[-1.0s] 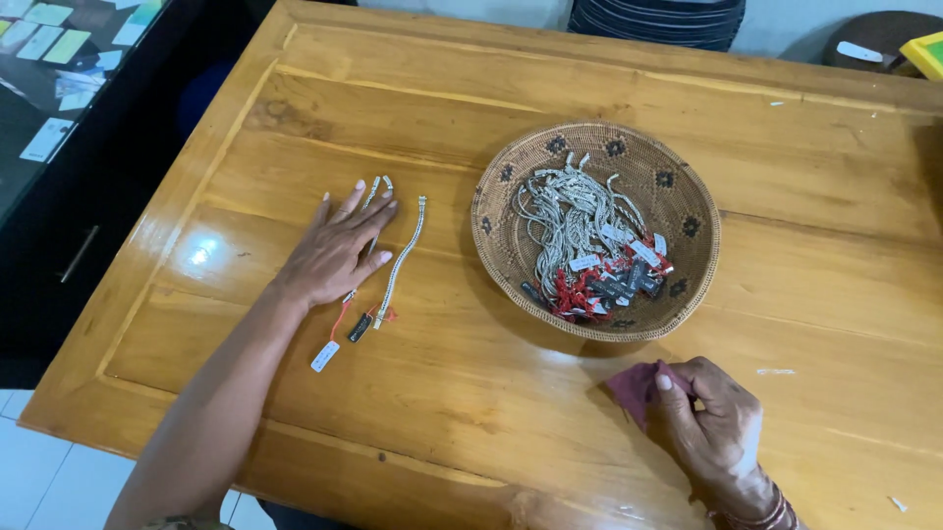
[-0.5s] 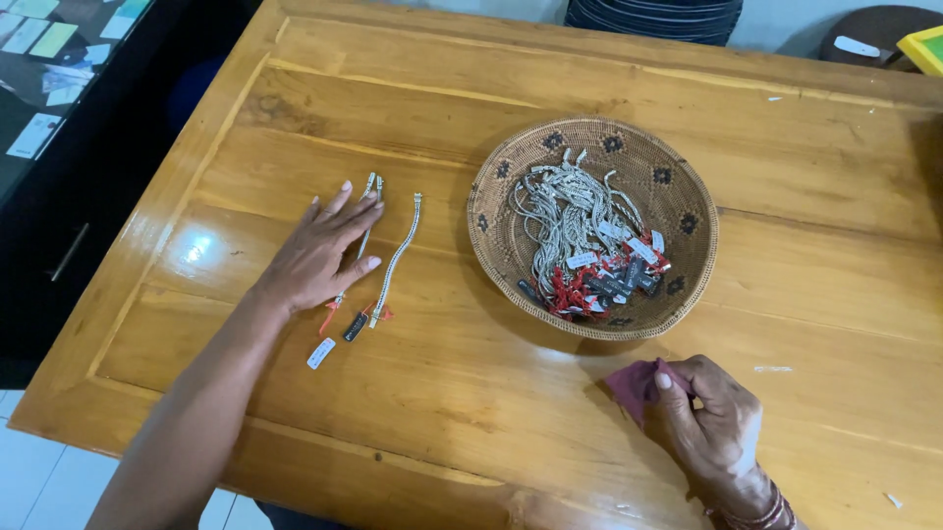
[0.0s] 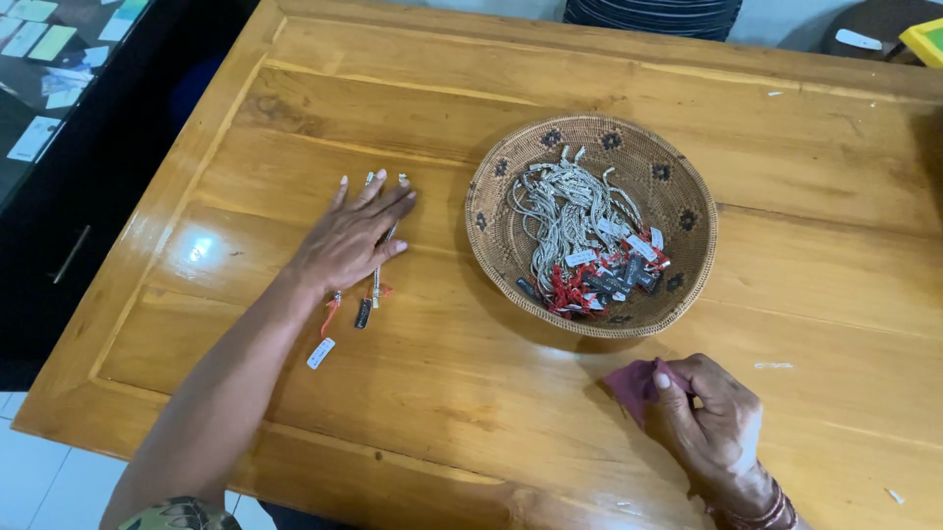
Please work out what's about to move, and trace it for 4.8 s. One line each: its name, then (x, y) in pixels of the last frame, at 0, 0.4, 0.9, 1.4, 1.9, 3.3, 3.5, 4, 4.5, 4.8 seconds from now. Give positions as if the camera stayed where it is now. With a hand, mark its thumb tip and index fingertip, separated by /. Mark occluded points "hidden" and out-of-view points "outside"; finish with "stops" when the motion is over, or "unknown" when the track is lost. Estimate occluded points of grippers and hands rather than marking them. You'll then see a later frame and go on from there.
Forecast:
small maroon polishing cloth: (632, 384) (628, 389) (632, 364) (634, 359) (640, 358) (691, 367) (644, 439) (716, 488) (775, 446) (617, 456)
silver chain bracelet with red string and black tag: hidden hidden hidden hidden hidden (823, 211) outside (640, 510) (613, 426) (588, 424)
left hand: (405, 244)/(415, 196) (389, 296)/(402, 246) (498, 302)/(507, 248) (555, 256)/(553, 249) (561, 167)/(579, 163) (821, 122)/(775, 127) outside/(896, 228) (580, 417)/(594, 399) (519, 442)/(518, 418) (507, 457)/(500, 430)
right hand: (662, 375)/(658, 376) (657, 381)/(659, 385) (655, 367)/(648, 354) (653, 364)/(648, 322) (655, 356)/(650, 322) (699, 370)/(682, 352) (661, 448)/(630, 427) (716, 473)/(698, 486) (778, 447)/(776, 435) (622, 455)/(620, 443)

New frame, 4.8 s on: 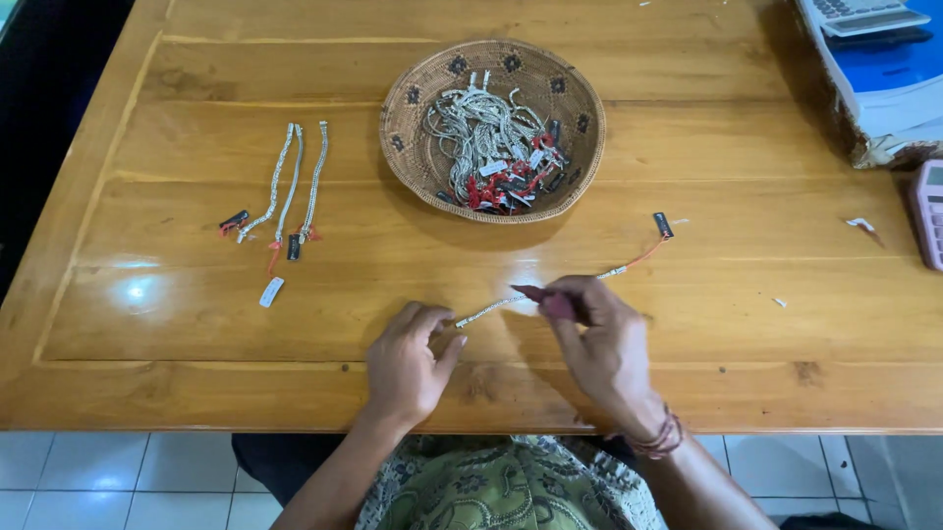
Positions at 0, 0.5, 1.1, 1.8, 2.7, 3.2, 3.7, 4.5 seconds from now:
small maroon polishing cloth: (547, 300) (475, 300) (569, 279) (598, 267) (607, 270) (592, 263) (520, 268) (477, 313)
silver chain bracelet with red string and black tag: (528, 297) (555, 288) (529, 303) (542, 303) (544, 306) (538, 306) (507, 306) (564, 288)
left hand: (462, 344)/(452, 319) (463, 333)/(458, 331) (458, 331)/(460, 338) (459, 331)/(455, 338) (455, 330)/(453, 344) (463, 335)/(456, 326) (455, 327)/(448, 345) (456, 332)/(454, 339)
right hand: (551, 299)/(548, 289) (474, 318)/(474, 316) (565, 299)/(565, 295) (592, 294)/(594, 287) (601, 297)/(599, 291) (581, 290)/(579, 282) (526, 303)/(518, 301) (478, 322)/(471, 309)

